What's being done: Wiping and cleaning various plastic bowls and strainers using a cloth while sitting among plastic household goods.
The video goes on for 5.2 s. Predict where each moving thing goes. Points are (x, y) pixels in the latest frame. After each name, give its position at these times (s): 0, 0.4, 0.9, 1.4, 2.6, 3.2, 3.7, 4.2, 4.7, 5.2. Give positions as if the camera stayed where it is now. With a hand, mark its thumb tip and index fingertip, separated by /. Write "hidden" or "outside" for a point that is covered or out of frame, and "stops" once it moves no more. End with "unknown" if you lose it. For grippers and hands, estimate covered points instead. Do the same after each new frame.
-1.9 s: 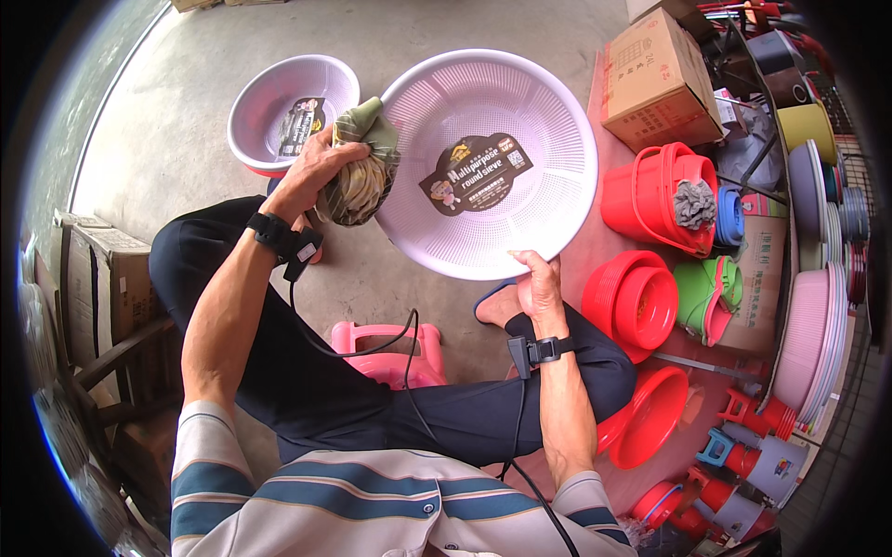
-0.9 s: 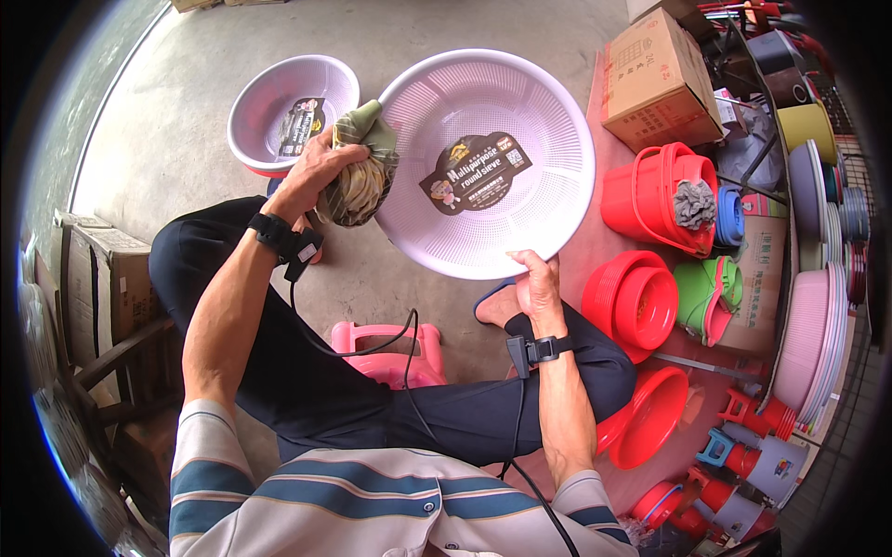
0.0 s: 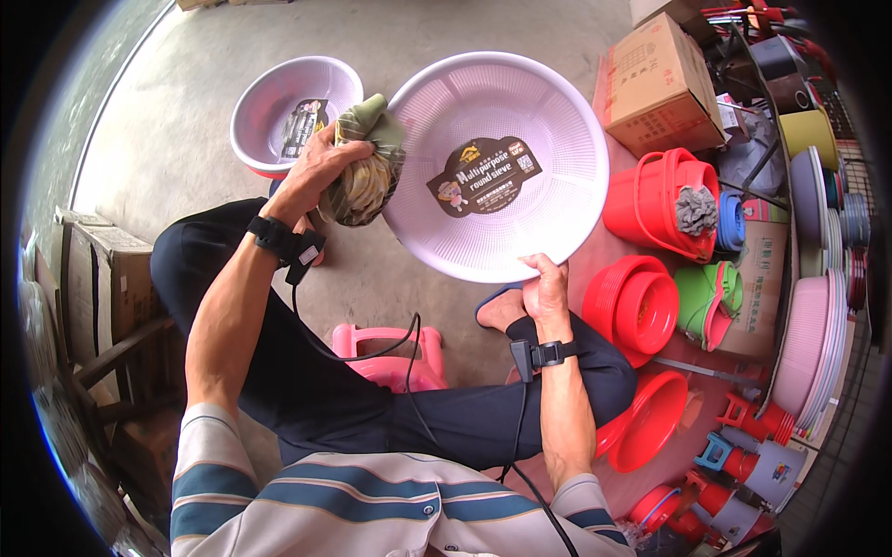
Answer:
left hand: (371, 147)/(371, 131) (362, 140)/(362, 134) (367, 146)/(367, 137) (370, 151)/(373, 141) (369, 167)/(369, 151) (365, 167)/(366, 154) (364, 167)/(363, 159) (360, 167)/(358, 153) (363, 164)/(364, 149) (364, 163)/(364, 148)

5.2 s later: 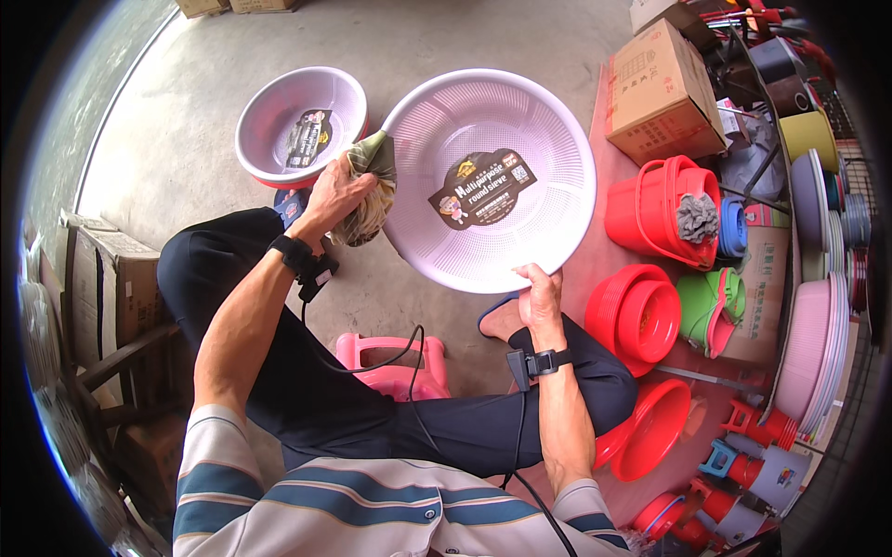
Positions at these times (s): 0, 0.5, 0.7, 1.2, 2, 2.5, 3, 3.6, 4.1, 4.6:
large lilac plastic sieve: (486, 181) (484, 182) (483, 181) (454, 191) (456, 191) (458, 190) (485, 181) (518, 167) (514, 171) (506, 184)
green patterned cloth: (367, 192) (387, 181) (401, 178) (423, 177) (473, 253) (444, 209) (428, 204) (384, 220) (383, 220) (384, 241)
left hand: (366, 175)/(366, 160) (389, 176)/(377, 136) (402, 177)/(392, 137) (425, 166)/(405, 131) (452, 276)/(482, 265) (432, 221)/(446, 186) (429, 204)/(441, 164) (385, 221)/(403, 198) (384, 236)/(395, 210) (392, 220)/(409, 209)
right hand: (522, 268)/(528, 245) (518, 267)/(522, 246) (517, 266)/(523, 244) (501, 273)/(504, 252) (519, 278)/(523, 247) (515, 275)/(518, 246) (526, 269)/(533, 238) (548, 262)/(559, 235) (554, 261)/(557, 244) (559, 260)/(558, 249)

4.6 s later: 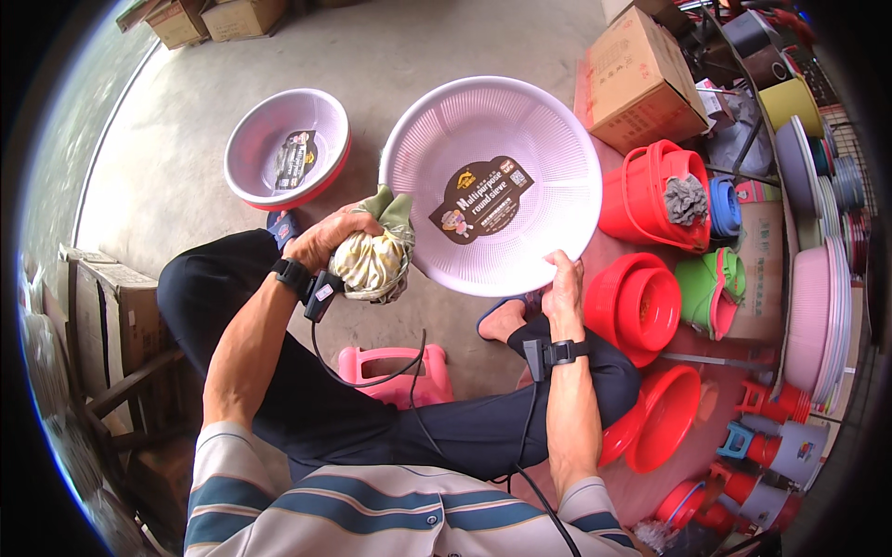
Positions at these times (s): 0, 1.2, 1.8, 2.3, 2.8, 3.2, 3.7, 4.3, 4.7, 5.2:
large lilac plastic sieve: (491, 187) (478, 208) (510, 232) (515, 223) (484, 206) (494, 239) (493, 235) (488, 274) (483, 277) (476, 273)
green patterned cloth: (374, 252) (412, 276) (454, 275) (432, 264) (450, 259) (418, 238) (413, 200) (453, 205) (426, 236) (411, 233)
left hand: (379, 231)/(396, 219) (420, 262)/(428, 246) (465, 263)/(476, 244) (443, 254)/(460, 229) (466, 291)/(489, 245) (417, 232)/(422, 198) (409, 185)/(407, 152) (450, 211)/(465, 166) (428, 221)/(440, 192) (420, 216)/(427, 191)
right hand: (550, 256)/(549, 246) (446, 275)/(440, 242) (504, 230)/(474, 224) (540, 232)/(530, 221) (510, 220)/(484, 215) (560, 220)/(526, 213) (545, 217)/(520, 209) (514, 222)/(497, 239) (499, 233)/(488, 232) (498, 231)/(482, 236)

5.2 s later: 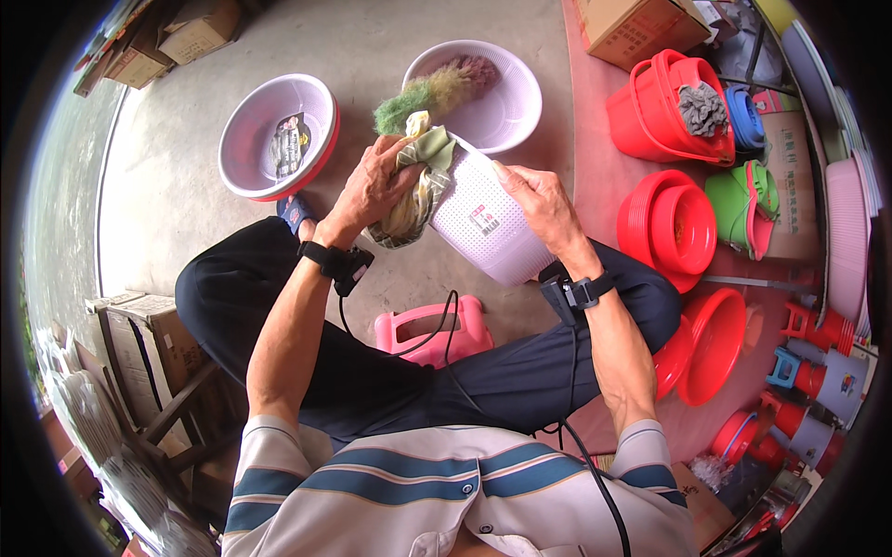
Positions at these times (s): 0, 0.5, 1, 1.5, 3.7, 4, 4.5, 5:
large lilac plastic sieve: (488, 216) (481, 219) (481, 218) (480, 219) (529, 129) (540, 123) (563, 116) (569, 121)
green patterned cloth: (413, 188) (389, 192) (393, 193) (388, 194) (466, 206) (437, 189) (393, 209) (435, 233)
left hand: (418, 168)/(420, 142) (404, 168)/(410, 155) (411, 167)/(410, 155) (401, 171)/(407, 159) (490, 241)/(515, 225) (440, 220)/(465, 205) (395, 195)/(400, 166) (441, 218)/(448, 189)
right hand: (500, 168)/(488, 176) (500, 179)/(487, 187) (504, 178)/(489, 186) (500, 176)/(489, 193) (627, 142)/(586, 114) (651, 147)/(614, 116) (683, 159)/(649, 122) (682, 163)/(654, 127)

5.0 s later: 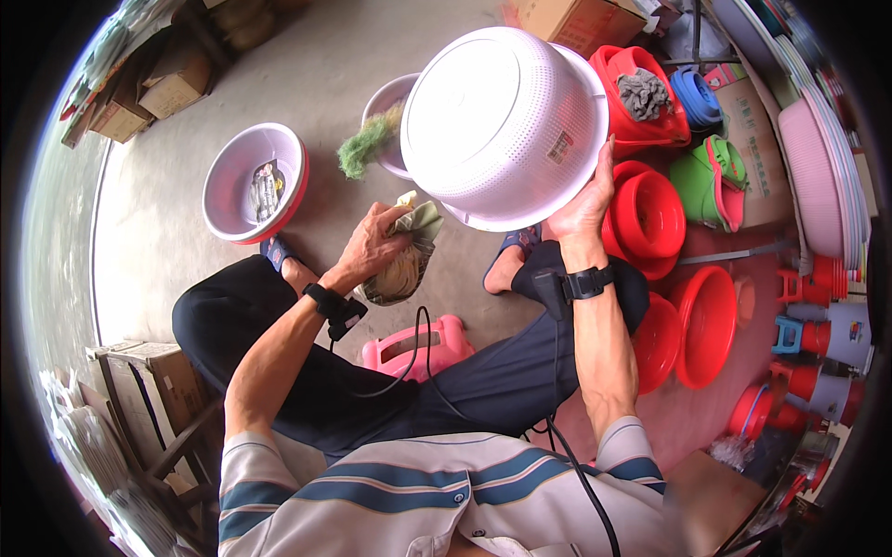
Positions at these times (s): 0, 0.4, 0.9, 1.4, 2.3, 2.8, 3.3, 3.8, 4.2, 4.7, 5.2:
large lilac plastic sieve: (503, 128) (471, 132) (476, 129) (455, 138) (458, 129) (448, 137) (441, 142) (439, 146) (469, 128) (478, 132) (474, 143)
green patterned cloth: (401, 253) (451, 269) (422, 292) (441, 275) (442, 298) (456, 291) (452, 290) (467, 296) (451, 291) (425, 296) (421, 290)
left hand: (405, 239)/(409, 212) (446, 244)/(443, 234) (421, 269)/(427, 255) (440, 250)/(437, 237) (449, 281)/(455, 256) (462, 262)/(473, 246) (452, 274)/(467, 237) (466, 273)/(467, 251) (448, 289)/(458, 243) (425, 277)/(426, 256) (419, 271)/(421, 253)
right hand: (615, 142)/(585, 117) (569, 141)/(545, 119) (572, 141)/(556, 121) (554, 145)/(536, 127) (568, 145)/(552, 120) (555, 150)/(531, 130) (561, 151)/(528, 130) (542, 155)/(521, 135) (584, 146)/(552, 125) (591, 149)/(555, 126) (586, 155)/(550, 134)

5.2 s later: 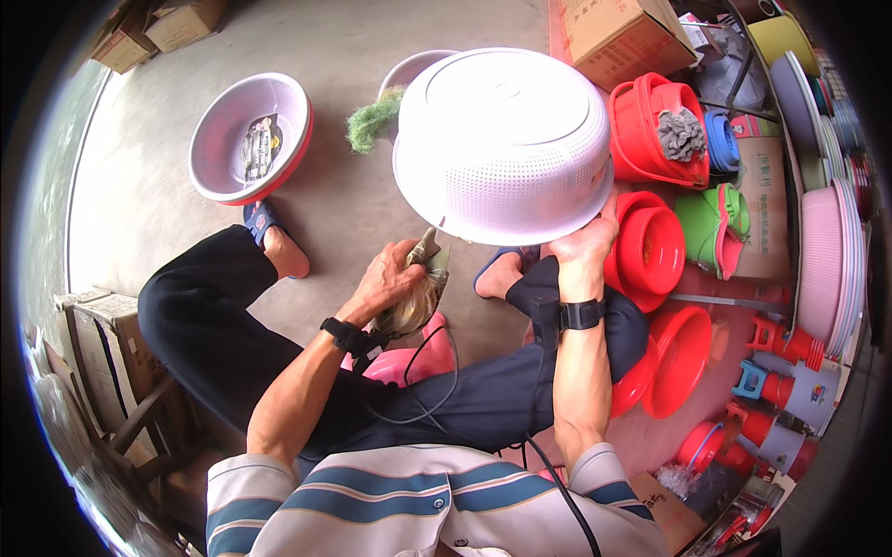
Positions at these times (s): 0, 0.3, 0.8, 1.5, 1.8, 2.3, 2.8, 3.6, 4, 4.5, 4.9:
large lilac plastic sieve: (503, 145) (501, 146) (498, 149) (492, 151) (480, 161) (466, 173) (478, 190) (481, 159) (543, 174) (737, 206) (695, 347)
green patterned cloth: (415, 290) (402, 268) (384, 257) (409, 274) (404, 268) (344, 251) (445, 161) (442, 217) (392, 245) (357, 234) (336, 235)
left hand: (417, 270)/(421, 248) (400, 249)/(401, 236) (383, 229)/(387, 220) (412, 263)/(423, 233) (403, 269)/(422, 251) (340, 232)/(348, 207) (441, 183)/(474, 147) (489, 269)/(497, 253) (389, 237)/(406, 202) (362, 209)/(373, 186) (340, 208)/(349, 191)

